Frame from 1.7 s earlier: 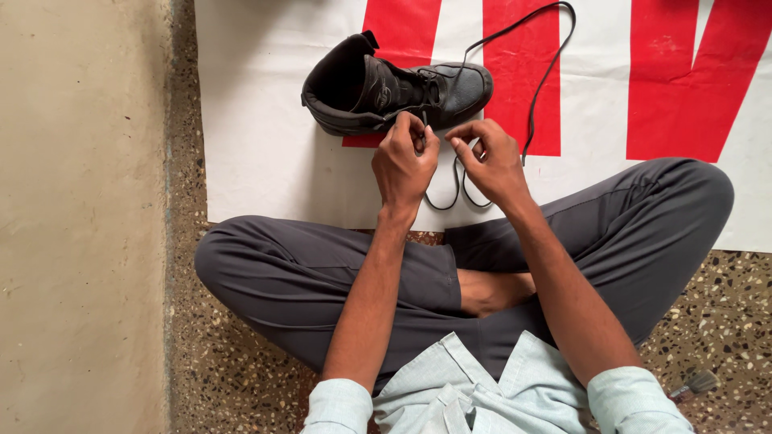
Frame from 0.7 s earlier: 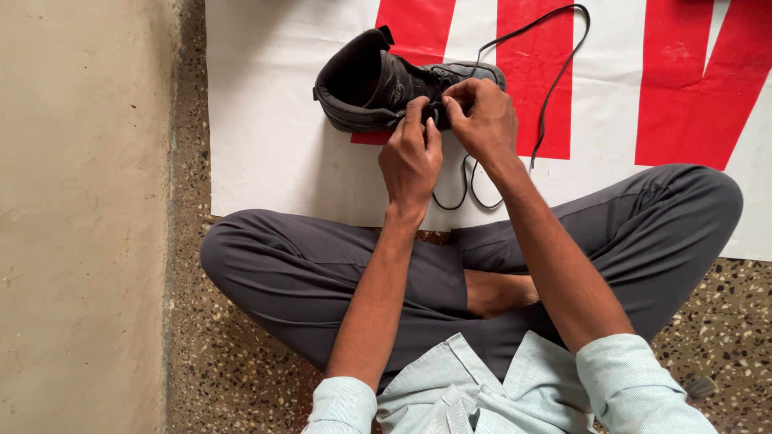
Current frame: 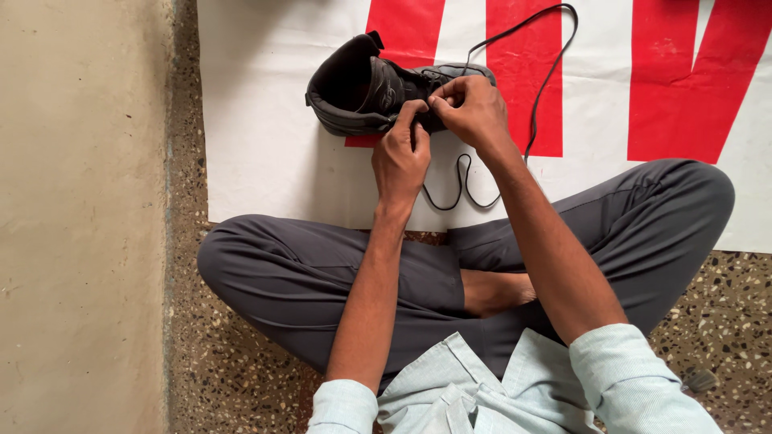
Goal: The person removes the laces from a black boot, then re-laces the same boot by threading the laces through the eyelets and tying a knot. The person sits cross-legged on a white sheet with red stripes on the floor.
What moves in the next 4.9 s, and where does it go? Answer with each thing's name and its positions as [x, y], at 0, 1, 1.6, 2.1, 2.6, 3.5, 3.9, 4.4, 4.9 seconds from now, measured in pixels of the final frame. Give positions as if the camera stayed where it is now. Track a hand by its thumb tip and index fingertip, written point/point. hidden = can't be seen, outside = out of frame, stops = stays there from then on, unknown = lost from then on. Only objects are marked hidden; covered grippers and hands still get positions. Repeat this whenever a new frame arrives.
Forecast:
right hand: [435, 101]/[438, 102] [434, 87]/[437, 101] [429, 97]/[434, 100] [427, 100]/[432, 102] [424, 100]/[428, 100] [427, 102]/[428, 99] [438, 93]/[436, 88] [428, 101]/[429, 95] [422, 107]/[425, 92]

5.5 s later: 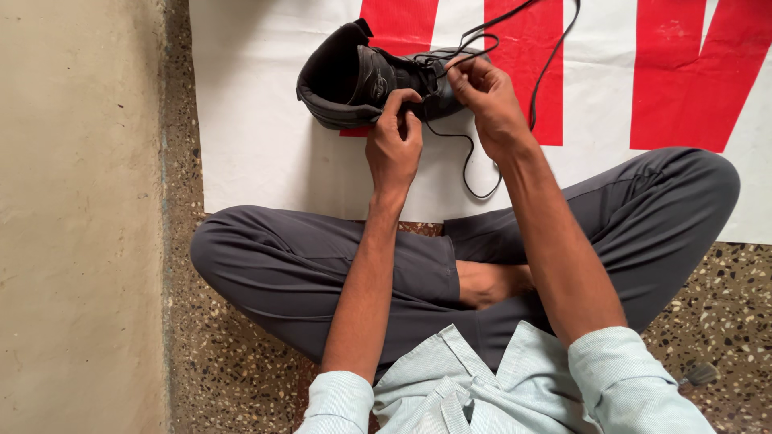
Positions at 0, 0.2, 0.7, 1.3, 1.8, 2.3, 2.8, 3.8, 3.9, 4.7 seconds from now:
black shoelace: [478, 51] [479, 64] [483, 57] [483, 59] [484, 93] [488, 82] [484, 76] [475, 90] [475, 90] [469, 62]
left hand: [412, 113]/[418, 98] [420, 115]/[419, 95] [434, 94]/[430, 90] [438, 64]/[438, 68] [434, 56]/[438, 67] [435, 85]/[437, 80] [437, 96]/[433, 91] [454, 57]/[448, 66] [455, 54]/[449, 63] [429, 106]/[419, 96]
right hand: [450, 76]/[450, 71] [446, 83]/[447, 78] [442, 96]/[443, 88] [438, 105]/[439, 88] [435, 107]/[436, 103] [459, 87]/[458, 81] [451, 95]/[447, 76] [426, 104]/[431, 83] [425, 105]/[432, 84] [448, 85]/[438, 90]

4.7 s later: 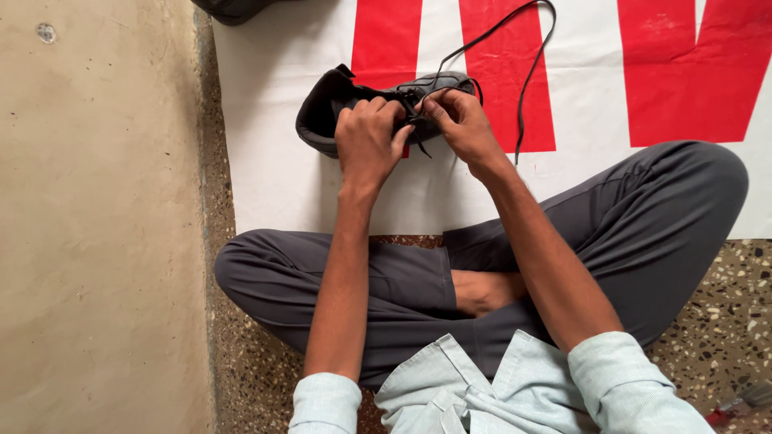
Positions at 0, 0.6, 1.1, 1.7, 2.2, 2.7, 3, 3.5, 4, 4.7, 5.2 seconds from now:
black shoelace: [444, 80] [441, 84] [436, 83] [437, 67] [447, 60] [453, 50] [470, 56] [463, 65] [479, 90] [450, 87] [457, 85]
left hand: [409, 126]/[397, 119] [409, 119]/[404, 113] [405, 104]/[400, 101] [403, 131]/[397, 126] [401, 131]/[399, 127] [404, 132]/[403, 134] [407, 129]/[406, 127] [394, 121]/[391, 115] [356, 141]/[349, 131] [395, 152]/[395, 152] [398, 147]/[398, 142]
right hand: [426, 104]/[420, 109] [426, 112]/[417, 109] [410, 127]/[412, 112] [421, 111]/[421, 111] [422, 103]/[422, 104] [419, 73]/[417, 73] [465, 70]/[464, 66] [620, 130]/[626, 124] [442, 192]/[445, 182] [398, 116]/[408, 108] [396, 113]/[407, 109]

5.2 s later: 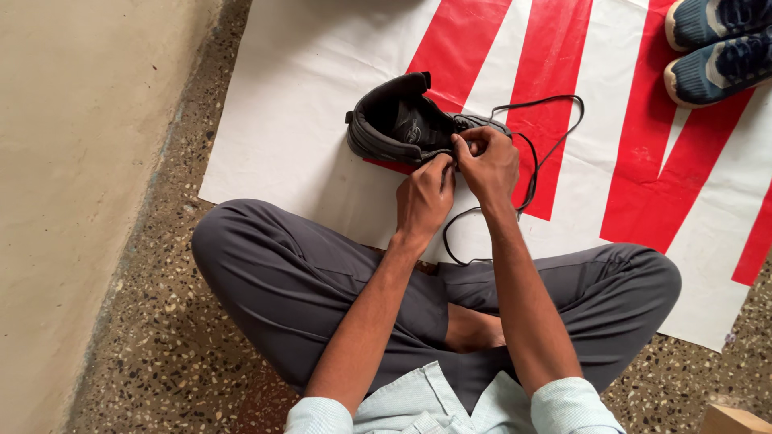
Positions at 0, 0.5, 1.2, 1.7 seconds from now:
left hand: [452, 169]/[451, 164] [455, 172]/[452, 159] [451, 169]/[453, 158] [465, 151]/[465, 148]
right hand: [457, 138]/[464, 140] [463, 143]/[465, 143] [463, 165]/[470, 163] [490, 153]/[470, 165]

